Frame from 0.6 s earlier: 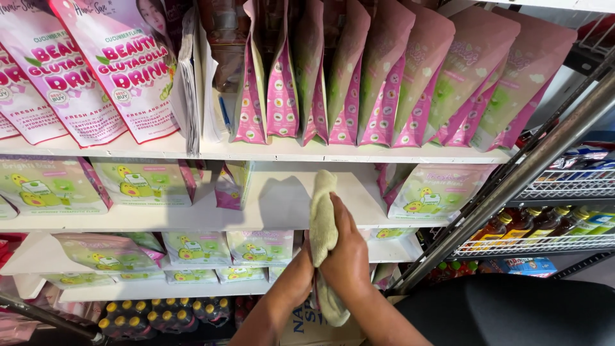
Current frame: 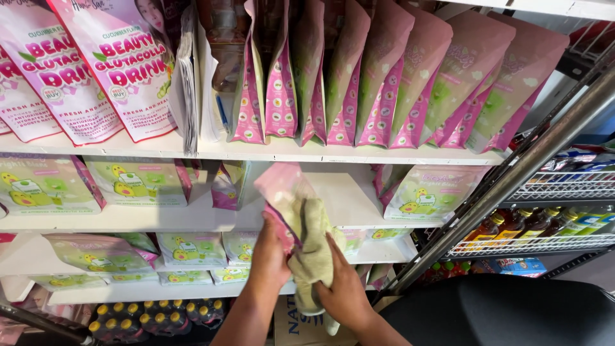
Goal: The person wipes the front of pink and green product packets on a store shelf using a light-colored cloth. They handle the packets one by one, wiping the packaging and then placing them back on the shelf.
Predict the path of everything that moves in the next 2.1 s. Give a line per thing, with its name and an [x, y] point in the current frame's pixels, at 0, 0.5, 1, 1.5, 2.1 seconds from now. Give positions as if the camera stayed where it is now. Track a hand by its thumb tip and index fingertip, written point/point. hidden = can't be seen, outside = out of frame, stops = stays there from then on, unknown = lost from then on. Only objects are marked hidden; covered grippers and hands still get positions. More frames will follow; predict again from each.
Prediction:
pink and green product packet: [291, 211] [305, 242] [309, 212] [310, 217] [312, 225]
light green cloth: [313, 258] [354, 251] [342, 262] [338, 273] [334, 284]
left hand: [267, 212]/[291, 199] [269, 225]/[301, 221] [300, 243]/[289, 221] [299, 246]/[301, 233] [301, 254]/[303, 237]
right hand: [318, 277]/[327, 231] [346, 228]/[342, 222] [342, 255]/[349, 235] [340, 254]/[343, 235] [340, 253]/[339, 235]

